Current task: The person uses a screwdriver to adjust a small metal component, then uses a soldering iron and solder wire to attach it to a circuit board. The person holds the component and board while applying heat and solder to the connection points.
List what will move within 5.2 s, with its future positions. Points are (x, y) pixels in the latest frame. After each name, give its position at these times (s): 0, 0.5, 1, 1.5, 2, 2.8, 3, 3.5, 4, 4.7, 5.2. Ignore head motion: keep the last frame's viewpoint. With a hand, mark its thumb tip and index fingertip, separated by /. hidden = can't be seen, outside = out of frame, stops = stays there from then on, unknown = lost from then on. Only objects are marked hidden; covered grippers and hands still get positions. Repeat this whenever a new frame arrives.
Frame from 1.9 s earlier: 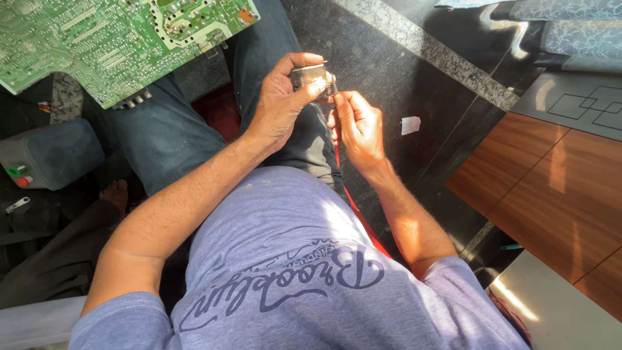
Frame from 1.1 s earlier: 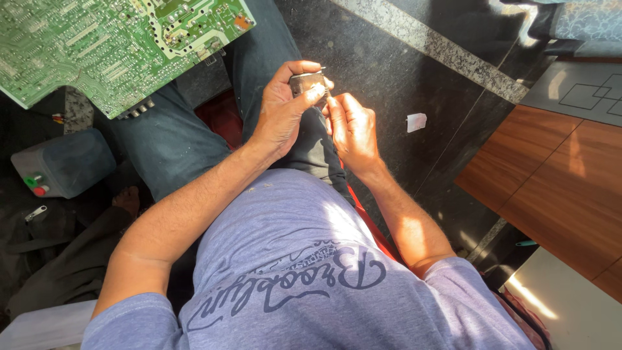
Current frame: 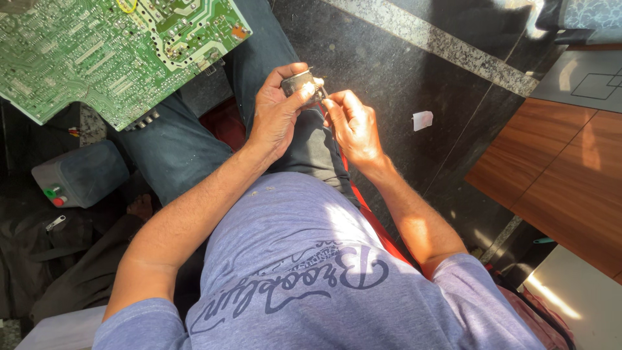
small metal heat sink with attached component: (298, 84) (298, 87) (294, 93) (309, 98) (317, 100) (324, 102) (325, 101) (326, 104) (327, 109) (323, 111) (322, 113)
thin metal tweezer-like tool: (325, 105) (322, 107) (330, 105) (339, 103) (344, 104) (348, 110) (349, 108) (351, 113) (353, 117) (350, 118) (347, 119)
left hand: (309, 88)/(305, 67) (309, 90)/(305, 70) (306, 92)/(302, 73) (316, 95)/(320, 75) (322, 97)/(329, 78) (330, 102)/(336, 81) (333, 103)/(339, 80) (333, 106)/(340, 85) (333, 111)/(341, 89) (329, 112)/(337, 91) (329, 114)/(336, 93)
right hand: (328, 102)/(325, 105) (322, 101)/(323, 110) (359, 87)/(352, 97) (339, 104)/(339, 94) (340, 105)/(340, 94) (343, 107)/(344, 100) (344, 105)/(345, 98) (345, 111)/(346, 103) (344, 118)/(346, 109) stops

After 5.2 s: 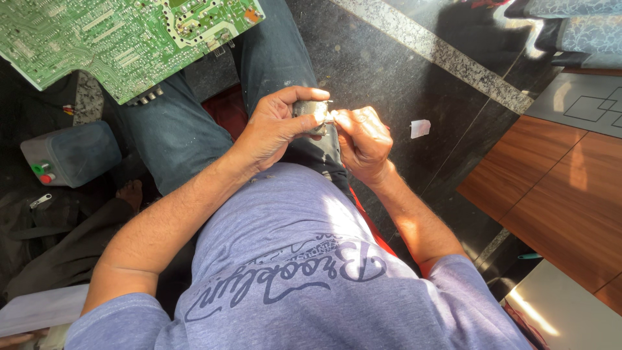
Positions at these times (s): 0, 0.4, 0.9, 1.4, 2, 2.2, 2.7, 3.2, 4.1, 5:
small metal heat sink with attached component: (310, 116) (301, 107) (299, 100) (303, 101) (282, 92) (270, 89) (270, 88) (266, 91) (272, 96) (282, 76)
thin metal tweezer-like tool: (336, 123) (337, 114) (331, 110) (333, 110) (331, 87) (317, 87) (310, 85) (310, 86) (315, 90) (328, 115)
left hand: (317, 117)/(326, 95) (308, 110)/(316, 89) (305, 100)/(313, 81) (311, 100)/(319, 82) (285, 88)/(290, 61) (271, 85)/(275, 57) (274, 84)/(278, 59) (272, 90)/(271, 63) (290, 102)/(285, 68) (292, 91)/(295, 39)
right hand: (330, 125)/(333, 116) (330, 114)/(331, 104) (324, 110)/(324, 99) (327, 110)/(326, 101) (332, 90)/(327, 80) (312, 90)/(308, 78) (305, 89)/(301, 78) (303, 89)/(300, 78) (310, 91)/(303, 83) (300, 79)/(297, 80)

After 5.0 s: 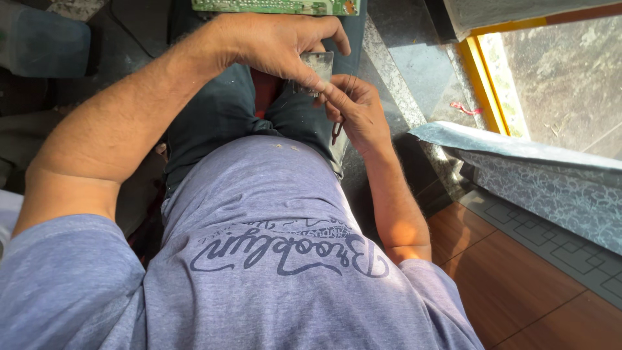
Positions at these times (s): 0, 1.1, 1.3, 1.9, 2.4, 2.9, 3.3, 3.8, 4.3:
small metal heat sink with attached component: (315, 72) (332, 71) (330, 74) (326, 66) stops
thin metal tweezer-like tool: (337, 128) (330, 118) (341, 108) (333, 114) (332, 113) (331, 111) (330, 111) (333, 112) (348, 105)
left hand: (323, 88)/(343, 46) (322, 88)/(323, 83) (319, 92)/(319, 85) (313, 88)/(314, 79) stops
right hand: (329, 84)/(322, 84) (331, 89)/(332, 92) (329, 96)/(335, 90) (319, 90)/(325, 81) (319, 89)/(325, 77) (320, 88)/(323, 77) (319, 89)/(323, 78) (320, 90)/(325, 79) (348, 98)/(346, 91)

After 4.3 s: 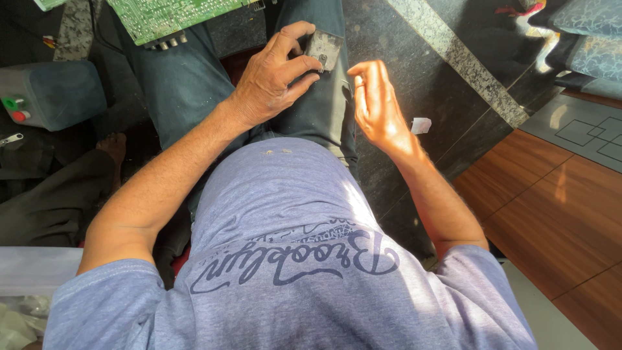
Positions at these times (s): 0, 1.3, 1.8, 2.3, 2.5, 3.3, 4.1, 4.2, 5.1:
thin metal tweezer-like tool: (359, 86) (338, 85) (335, 77) (341, 73) (337, 81) (332, 88) stops
right hand: (356, 77)/(353, 70) (331, 89)/(334, 65) (335, 84)/(337, 62) (337, 76)/(339, 61) (327, 76)/(329, 66) stops

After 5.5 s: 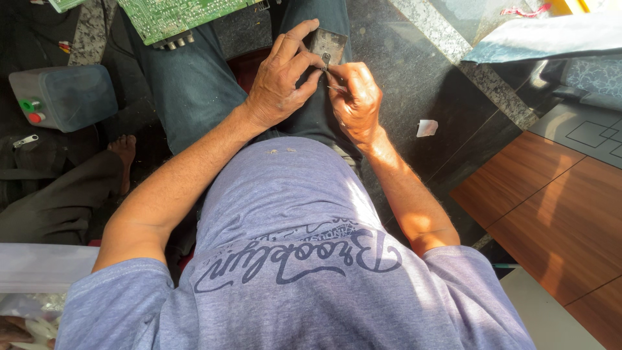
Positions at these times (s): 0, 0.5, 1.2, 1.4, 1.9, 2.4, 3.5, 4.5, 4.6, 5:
small metal heat sink with attached component: (328, 47) (329, 35) (326, 31) (326, 31) (323, 27) (324, 29) (323, 31) (326, 29) stops
thin metal tweezer-like tool: (337, 87) (345, 74) (334, 66) (334, 67) (337, 64) (336, 65) (336, 67) (338, 64) stops
left hand: (321, 74)/(320, 66) (320, 65)/(316, 59) (314, 58)/(312, 50) stops
right hand: (332, 78)/(333, 67) (329, 62)/(334, 54) (325, 59)/(329, 51) (324, 57)/(329, 49) (320, 52)/(329, 42) (318, 54)/(328, 44) (318, 58)/(327, 48) (322, 56)/(330, 44) stops

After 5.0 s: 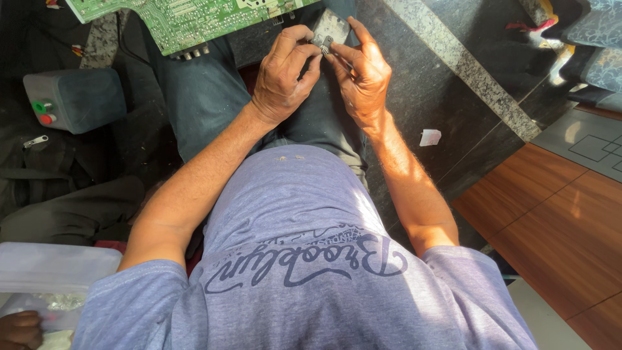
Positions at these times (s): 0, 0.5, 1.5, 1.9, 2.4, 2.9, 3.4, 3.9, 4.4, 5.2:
small metal heat sink with attached component: (330, 29) (329, 34) (325, 48) (330, 36) (335, 38) (336, 42) (335, 46) (334, 50) (336, 54) (335, 56)
thin metal tweezer-like tool: (345, 66) (354, 62) (362, 72) (364, 70) (368, 68) (367, 68) (368, 73) (368, 77) stops
left hand: (318, 58)/(317, 50) (318, 59)/(318, 23) (318, 52)/(321, 21) (322, 42)/(324, 12) (326, 43)/(327, 13) (328, 45)/(329, 16) (327, 49)/(326, 22) (327, 53)/(327, 26) (330, 56)/(328, 30) (330, 61)/(325, 34)
right hand: (327, 58)/(335, 46) (334, 60)/(338, 47) (355, 78)/(355, 61) (349, 65)/(352, 48) (353, 61)/(356, 45) (352, 62)/(356, 47) (355, 60)/(359, 48) (354, 70)/(352, 58) (355, 71)/(353, 65) (356, 70)/(355, 65)

